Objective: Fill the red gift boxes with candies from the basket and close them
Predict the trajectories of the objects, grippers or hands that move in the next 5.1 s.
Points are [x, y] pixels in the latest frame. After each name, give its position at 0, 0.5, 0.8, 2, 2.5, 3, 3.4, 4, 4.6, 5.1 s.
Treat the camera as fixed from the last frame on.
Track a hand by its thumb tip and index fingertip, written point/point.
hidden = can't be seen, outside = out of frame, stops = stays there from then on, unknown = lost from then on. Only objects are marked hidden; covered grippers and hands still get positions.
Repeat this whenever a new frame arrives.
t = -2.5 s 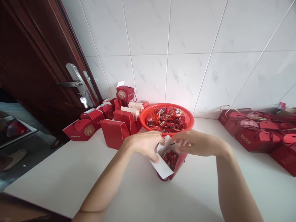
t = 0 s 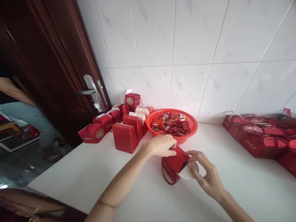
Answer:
red gift box with rope handles: [175, 165] [176, 165] [177, 164] [176, 168] [180, 172] [180, 171] [189, 177] [204, 173] [200, 169] [203, 171]
left hand: [174, 154]/[171, 151] [176, 153]/[181, 141] [175, 148]/[177, 140] [177, 164]/[180, 157] [170, 150]/[171, 144] [166, 167]/[169, 151] [163, 144]/[167, 140] [202, 136]/[205, 136] [195, 159]/[192, 147] [195, 162]/[194, 159]
right hand: [189, 163]/[188, 165] [195, 156]/[190, 155] [194, 155]/[189, 151] [185, 160]/[180, 155] [201, 155]/[200, 150] [204, 155]/[203, 150] [209, 151]/[207, 145] [195, 144]/[196, 142] [200, 147]/[196, 139] [197, 156]/[195, 149]

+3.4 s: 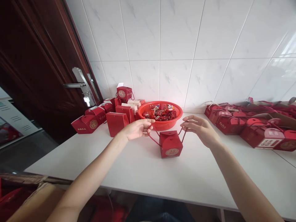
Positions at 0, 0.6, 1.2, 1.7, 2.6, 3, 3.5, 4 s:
red gift box with rope handles: [171, 145] [180, 139] [180, 141] [182, 143] [187, 136] [208, 131] [244, 133] [240, 134]
left hand: [151, 124]/[155, 122] [179, 112]/[181, 112] [178, 135]/[176, 127] [178, 139]/[178, 137] [174, 132]/[174, 130] [176, 149]/[179, 151] stops
right hand: [184, 122]/[184, 121] [176, 122]/[176, 119] [180, 124]/[178, 119] [178, 131]/[177, 127] [187, 122]/[183, 117] [214, 116]/[211, 114] [246, 118]/[243, 118] [227, 119]/[225, 120]

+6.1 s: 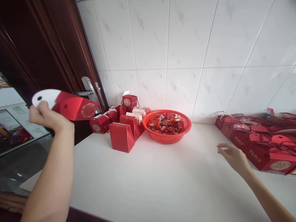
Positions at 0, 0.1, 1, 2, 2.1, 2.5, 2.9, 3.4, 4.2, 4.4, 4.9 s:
red gift box with rounded flaps: [72, 107] [83, 102] [179, 159] [174, 159] [173, 159] [173, 159] [172, 161] [169, 162] [168, 162] [168, 159] [168, 159]
left hand: [47, 104]/[45, 105] [59, 93]/[60, 100] [172, 144]/[179, 141] [170, 143]/[168, 147] [168, 150]/[170, 146] [166, 155]/[172, 139] [166, 157]/[172, 140] [166, 156]/[170, 139] [159, 169]/[161, 141] [159, 165]/[161, 139] [161, 148]/[161, 137]
right hand: [219, 149]/[217, 148] [217, 149]/[216, 149] [186, 159]/[182, 144] [184, 161]/[187, 167] [183, 156]/[185, 164] [180, 158]/[175, 146] [178, 159]/[181, 144] [176, 160]/[179, 144] [178, 158]/[180, 146] [177, 154]/[179, 143] [189, 146]/[185, 142]

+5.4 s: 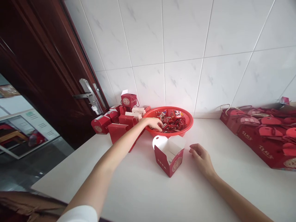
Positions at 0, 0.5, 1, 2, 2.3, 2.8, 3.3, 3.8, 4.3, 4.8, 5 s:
handful of wrapped candies: hidden hidden hidden hidden hidden [169, 118] [163, 118] [169, 116] [174, 114] [180, 116] [180, 115]
left hand: [161, 132]/[163, 127] [159, 137]/[165, 134] [165, 137]/[168, 130] [165, 137]/[169, 134] [164, 136]/[170, 134] [169, 124]/[168, 118] [165, 122]/[166, 115] [164, 119]/[173, 112] [168, 118]/[170, 109] [162, 119]/[167, 119] [162, 128]/[166, 128]
right hand: [191, 149]/[189, 149] [190, 149]/[189, 149] [190, 149]/[189, 149] [191, 150]/[188, 151] [191, 151]/[188, 151] [191, 151]/[188, 152] [191, 151]/[187, 152] [178, 119]/[179, 120] [175, 111]/[178, 114] [180, 110]/[182, 110] [181, 111]/[183, 111]

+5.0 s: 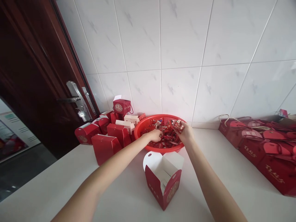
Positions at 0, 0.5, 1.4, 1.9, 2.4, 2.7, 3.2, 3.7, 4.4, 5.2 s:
left hand: [158, 139]/[162, 139] [159, 136]/[160, 135] [162, 131]/[164, 130] [162, 132]/[162, 132] [164, 118]/[162, 117] [163, 119]/[163, 117] [170, 135]/[170, 136] [170, 124]/[170, 121] [149, 133]/[150, 131] [158, 128]/[158, 126]
right hand: [179, 122]/[181, 121] [176, 123]/[181, 124] [176, 121]/[178, 122] [177, 121]/[179, 121] [177, 121]/[178, 121] [177, 121]/[178, 121] [178, 121]/[180, 122] [173, 121]/[175, 121] [176, 120]/[179, 122] [174, 120]/[179, 123]

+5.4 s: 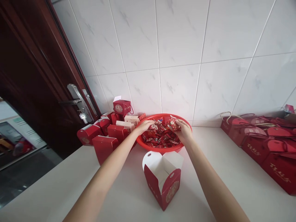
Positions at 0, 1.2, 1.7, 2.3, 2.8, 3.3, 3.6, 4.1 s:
left hand: [156, 123]/[157, 123] [149, 126]/[151, 131] [146, 144]/[151, 141] [154, 128]/[158, 129] [158, 129]/[160, 122] [171, 124]/[169, 121] [168, 119]/[169, 122] [164, 144]/[169, 139]

